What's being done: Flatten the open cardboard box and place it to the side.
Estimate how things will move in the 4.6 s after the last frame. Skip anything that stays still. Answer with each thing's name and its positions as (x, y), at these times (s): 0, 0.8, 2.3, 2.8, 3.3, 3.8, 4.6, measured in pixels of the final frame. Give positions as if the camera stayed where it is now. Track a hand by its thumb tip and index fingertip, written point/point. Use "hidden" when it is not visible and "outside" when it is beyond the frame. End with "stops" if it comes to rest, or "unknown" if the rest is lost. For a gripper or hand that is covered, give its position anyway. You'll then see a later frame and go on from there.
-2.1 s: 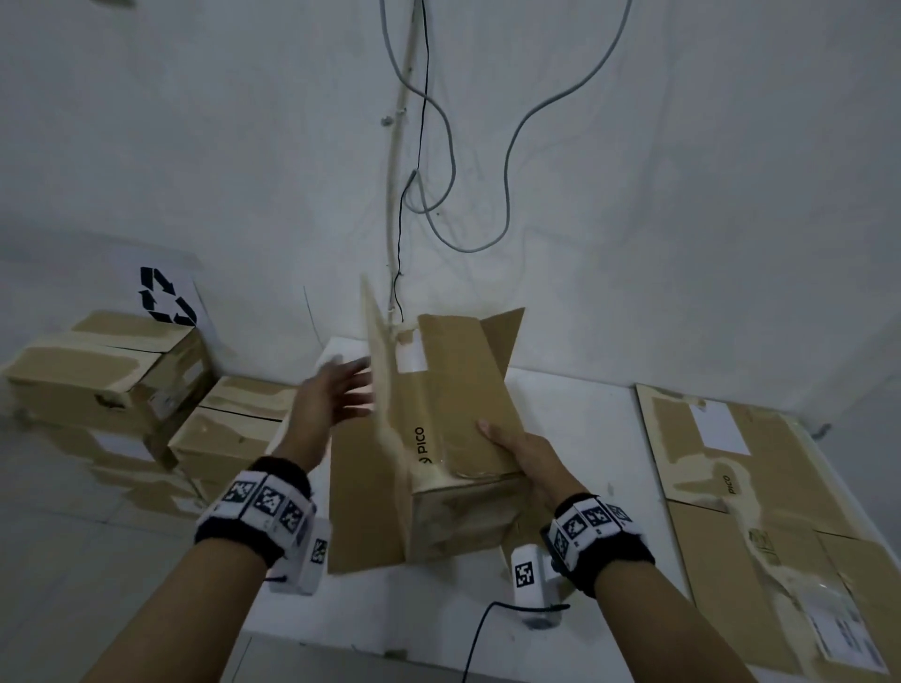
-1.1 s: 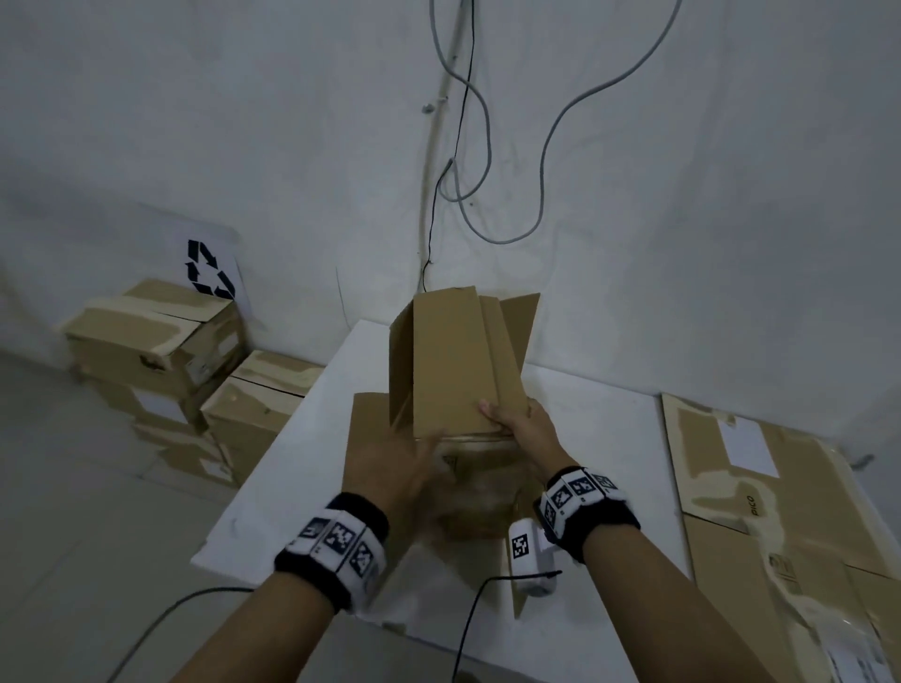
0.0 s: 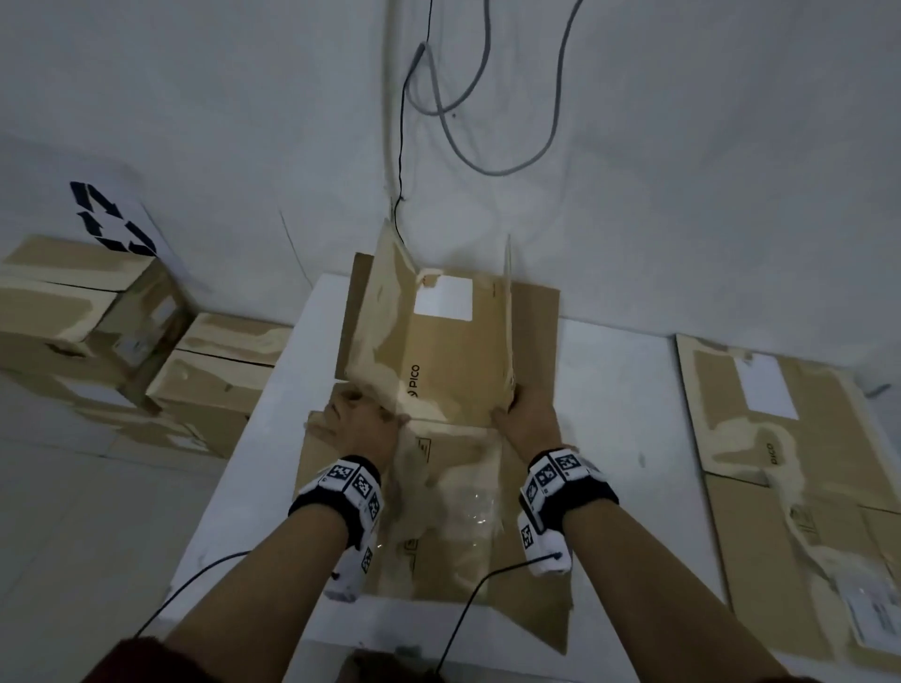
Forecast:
cardboard box with white label: (448, 415) (435, 425) (434, 415) (433, 425) (436, 440) stops
left hand: (405, 415)/(374, 403) (388, 411)/(342, 395) (427, 390)/(416, 366) (411, 444)/(399, 415) (395, 543)/(382, 504) (359, 506)/(321, 487) (367, 420)/(346, 428)
right hand: (496, 408)/(499, 404) (464, 430)/(474, 401) (465, 388)/(474, 362) (461, 448)/(473, 419) (462, 556)/(476, 514) (503, 537)/(525, 512) (533, 455)/(553, 460)

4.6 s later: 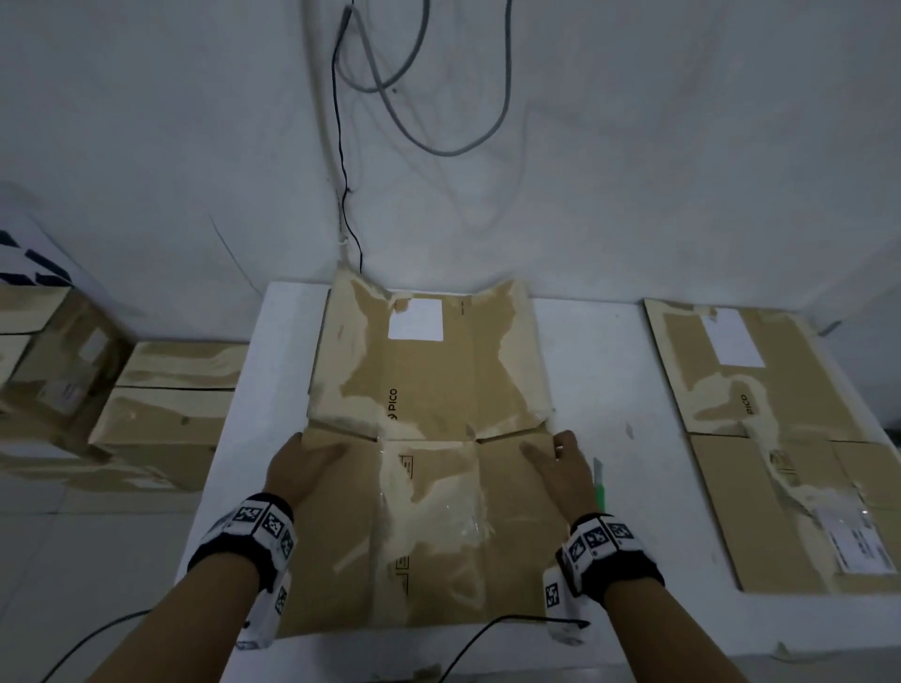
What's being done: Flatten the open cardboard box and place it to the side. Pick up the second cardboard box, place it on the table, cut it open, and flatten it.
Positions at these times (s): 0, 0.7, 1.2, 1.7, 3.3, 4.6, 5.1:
cardboard box with white label: (428, 445) (517, 425) (757, 407) (785, 444) (777, 423) stops
left hand: (347, 439)/(324, 450) (461, 454)/(445, 447) (754, 437)/(724, 423) (762, 438)/(723, 425) unknown
right hand: (525, 445)/(546, 447) (637, 424)/(642, 394) outside outside unknown

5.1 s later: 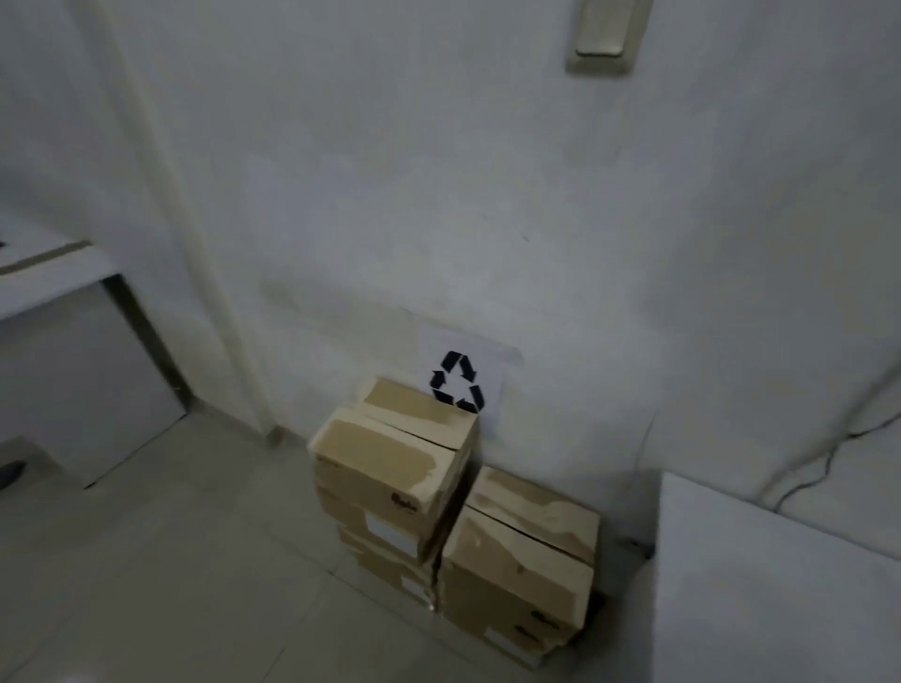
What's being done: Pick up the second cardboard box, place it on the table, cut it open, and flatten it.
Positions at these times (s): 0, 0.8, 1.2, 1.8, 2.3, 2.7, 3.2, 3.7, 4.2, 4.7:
taped cardboard box: (524, 549) (524, 538) (527, 535) (536, 522) (557, 485) (746, 536) outside outside outside outside

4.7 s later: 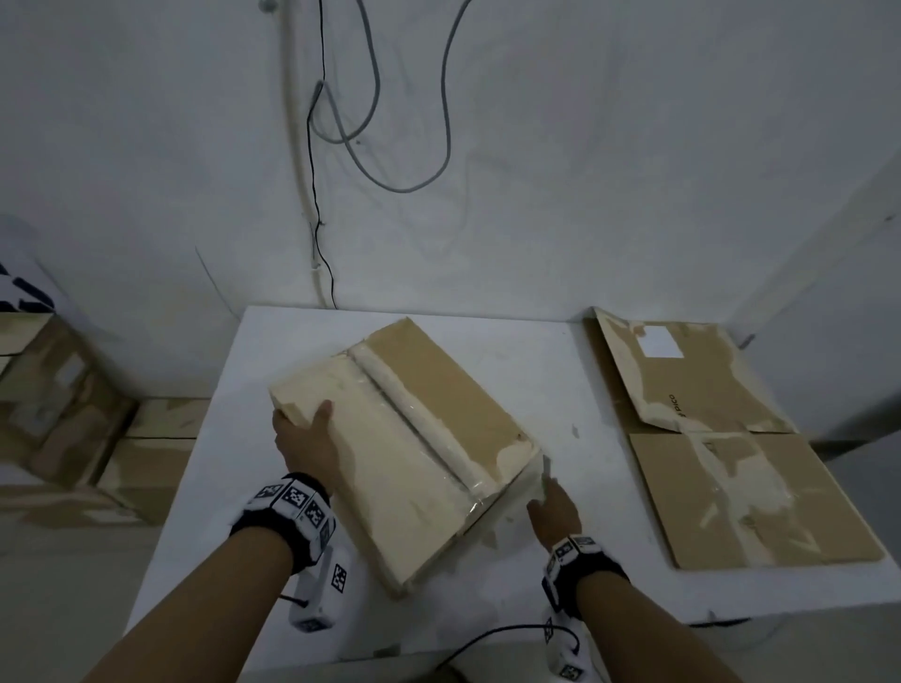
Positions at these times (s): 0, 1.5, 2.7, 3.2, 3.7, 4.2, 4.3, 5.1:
green utility knife: (545, 476) (372, 348) (370, 365) (427, 414) (465, 443) (506, 480) (509, 483) (518, 431)
left hand: (325, 400)/(279, 409) (362, 381)/(353, 359) (363, 382)/(353, 361) (382, 395)/(360, 362) (418, 443)/(414, 410) (416, 440)/(414, 409) (416, 440)/(414, 408) (469, 497)/(454, 438)
right hand: (535, 506)/(541, 482) (368, 345)/(369, 349) (373, 366)/(378, 373) (431, 415)/(433, 428) (456, 441)/(460, 451) (495, 473)/(495, 478) (499, 478)/(498, 482) (510, 423)/(509, 428)

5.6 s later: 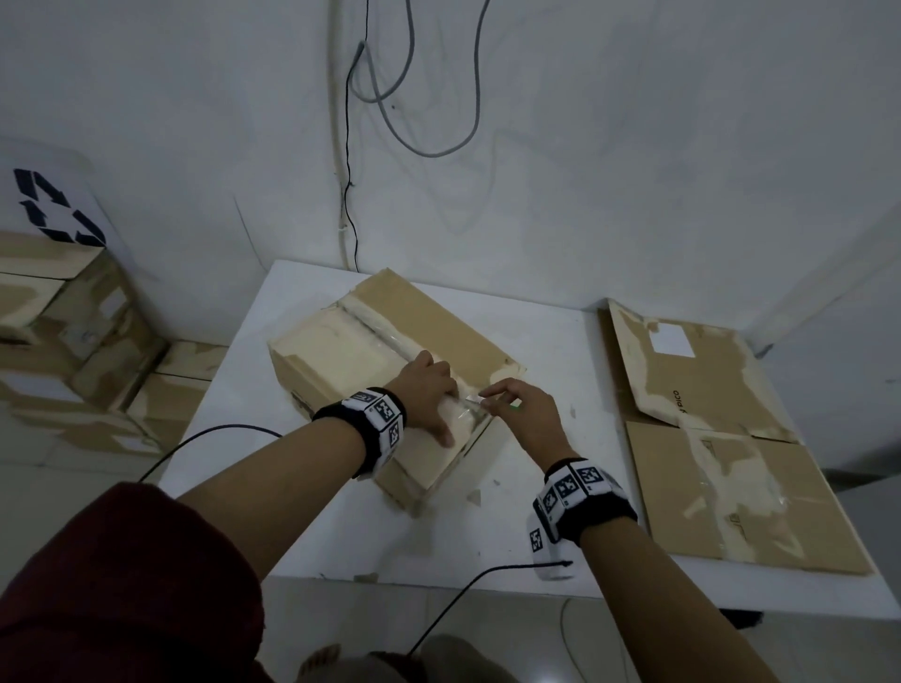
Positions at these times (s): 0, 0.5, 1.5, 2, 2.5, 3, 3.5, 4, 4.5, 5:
taped cardboard box: (394, 377) (396, 381) (411, 381) (416, 381) (417, 380) (404, 383) (412, 384) (405, 394) (406, 388) (405, 386)
green utility knife: (496, 400) (497, 422) (502, 438) (506, 432) (505, 437) (509, 433) (498, 453) (527, 413) (498, 407) (509, 466)
left hand: (457, 444)/(454, 395) (455, 444)/(459, 397) (457, 452)/(471, 409) (455, 450)/(472, 409) (461, 449)/(475, 408) (472, 449)/(476, 408) (478, 452)/(478, 411) (470, 466)/(456, 441) (453, 449)/(441, 444) (454, 424)/(416, 403)
right hand: (483, 400)/(482, 398) (483, 419)/(487, 422) (490, 431)/(493, 437) (489, 429)/(492, 435) (490, 431)/(496, 438) (493, 424)/(498, 430) (485, 443)/(487, 450) (532, 405)/(519, 420) (504, 412)/(487, 419) (495, 454)/(495, 464)

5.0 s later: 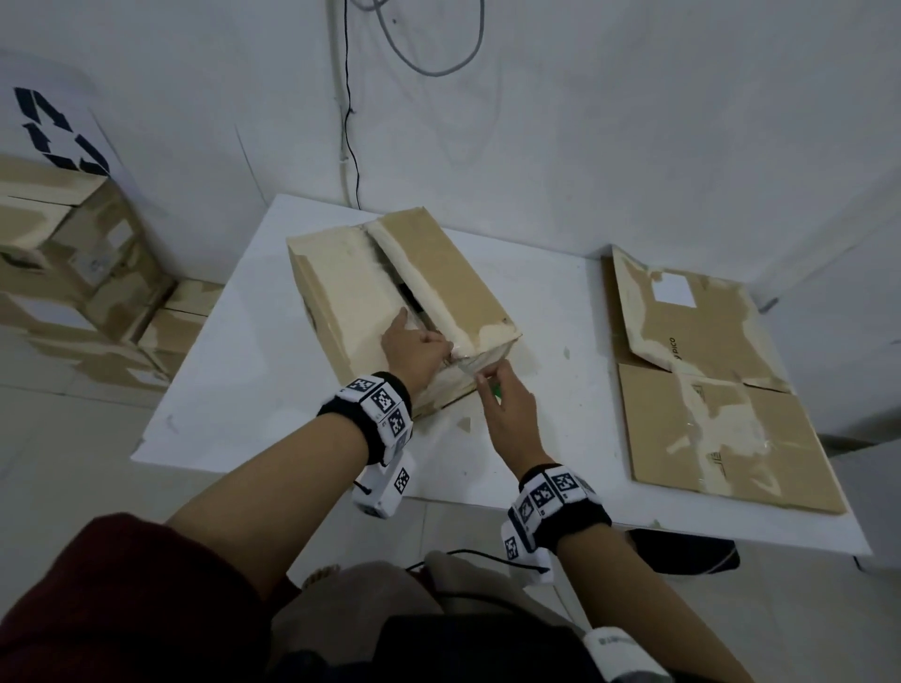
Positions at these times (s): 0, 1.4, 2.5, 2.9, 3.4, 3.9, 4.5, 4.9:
taped cardboard box: (398, 310) (401, 309) (378, 352) (375, 352) (372, 352) (380, 350) (392, 305) (393, 298)
green utility knife: (494, 384) (529, 384) (512, 347) (488, 346) (500, 342) (502, 368) (530, 332) (518, 301)
left hand: (445, 348)/(409, 329) (465, 325)/(421, 329) (466, 407)/(455, 345) (461, 407)/(455, 348) (463, 412)/(461, 355) (457, 407)/(469, 353) (497, 414)/(461, 370) (471, 343)/(448, 330)
right hand: (481, 372)/(481, 383) (520, 379)/(528, 376) (515, 350)/(515, 351) (489, 347)/(484, 344) (488, 354)/(480, 354) (506, 375)/(497, 370) (532, 329)/(530, 333) (520, 300)/(516, 299)

